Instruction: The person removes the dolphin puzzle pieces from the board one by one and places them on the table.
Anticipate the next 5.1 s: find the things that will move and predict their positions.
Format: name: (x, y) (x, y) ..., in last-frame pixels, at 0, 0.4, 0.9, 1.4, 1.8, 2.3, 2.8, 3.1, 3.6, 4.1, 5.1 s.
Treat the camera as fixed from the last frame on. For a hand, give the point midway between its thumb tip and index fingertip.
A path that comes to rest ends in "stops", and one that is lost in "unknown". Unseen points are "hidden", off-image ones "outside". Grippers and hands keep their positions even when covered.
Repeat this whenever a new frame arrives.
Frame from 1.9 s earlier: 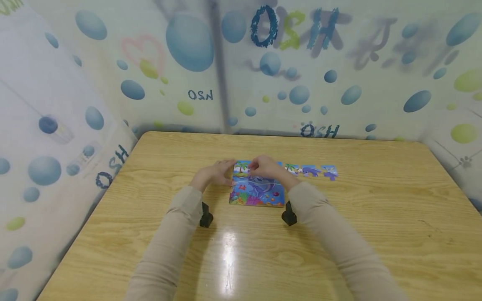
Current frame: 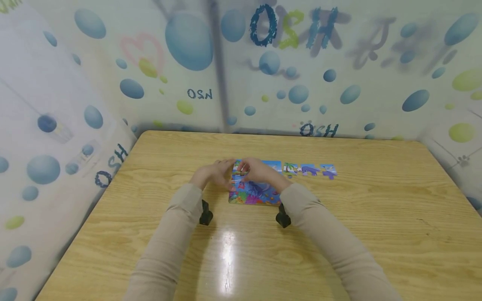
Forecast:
blue puzzle piece with yellow island edge: (240, 178) (240, 177) (244, 175) (253, 175) (263, 175) (272, 175) (281, 176) (287, 178) (294, 182) (296, 186) (293, 189)
right hand: (236, 177) (236, 176) (241, 175) (253, 173) (261, 173) (268, 173) (276, 172) (283, 173) (290, 178) stops

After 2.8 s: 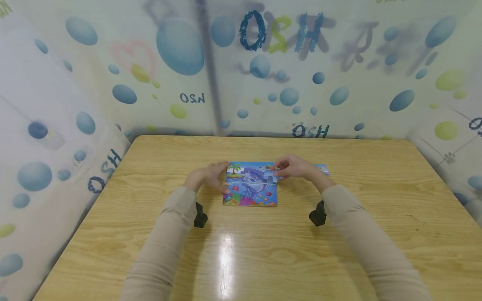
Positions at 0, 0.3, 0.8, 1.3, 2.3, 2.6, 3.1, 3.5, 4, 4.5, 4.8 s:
blue puzzle piece with yellow island edge: (273, 176) (278, 178) (285, 182) (287, 186) (285, 189) stops
right hand: (269, 173) (276, 174) (283, 179) (285, 182) (285, 180) (281, 173) (269, 170) (258, 172) (246, 176) stops

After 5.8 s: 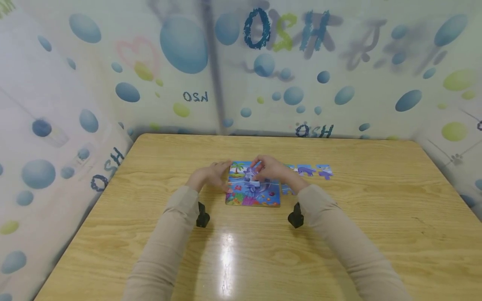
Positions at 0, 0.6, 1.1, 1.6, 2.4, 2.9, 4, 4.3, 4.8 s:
puzzle piece with dolphin face: (253, 179) (263, 180) (275, 180) (288, 179) (306, 184) (313, 187) (312, 191) stops
right hand: (247, 173) (258, 173) (271, 173) (284, 174) (303, 176) (309, 180) (308, 177) (296, 172) (276, 171)

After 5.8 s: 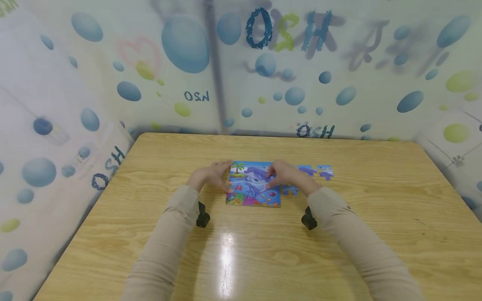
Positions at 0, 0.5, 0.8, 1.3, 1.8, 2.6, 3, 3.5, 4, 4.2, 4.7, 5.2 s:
blue puzzle piece with dolphin back: (270, 182) (269, 181) (269, 180) (268, 179) (270, 177) (288, 176) (301, 177) (312, 179) (322, 179) (326, 180) (337, 184) (338, 189)
right hand: (262, 183) (261, 182) (262, 182) (262, 180) (263, 177) (285, 176) (297, 176) (308, 177) (319, 177) (322, 176) (332, 179) (334, 185)

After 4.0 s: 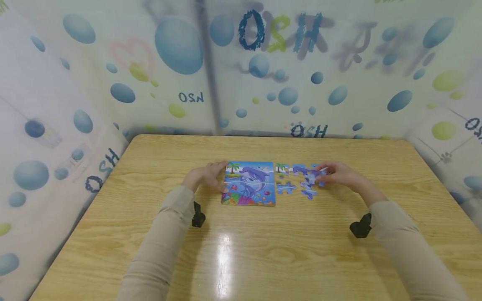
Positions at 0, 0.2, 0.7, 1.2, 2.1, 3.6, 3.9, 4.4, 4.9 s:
blue puzzle piece with dolphin back: (316, 177) (320, 178) (330, 182) (331, 187) stops
right hand: (312, 175) (315, 175) (326, 178) (327, 183) (320, 174) (233, 178) (229, 184) (229, 190) (228, 186)

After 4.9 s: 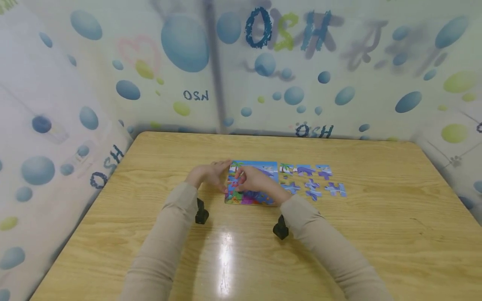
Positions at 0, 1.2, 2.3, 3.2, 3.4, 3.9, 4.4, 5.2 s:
corner puzzle piece with coral and red fish: (235, 191) (240, 189) (267, 192) (286, 197) (289, 200) (291, 207) stops
right hand: (232, 185) (238, 182) (264, 184) (284, 191) (287, 194) (289, 201) (290, 201) (270, 184)

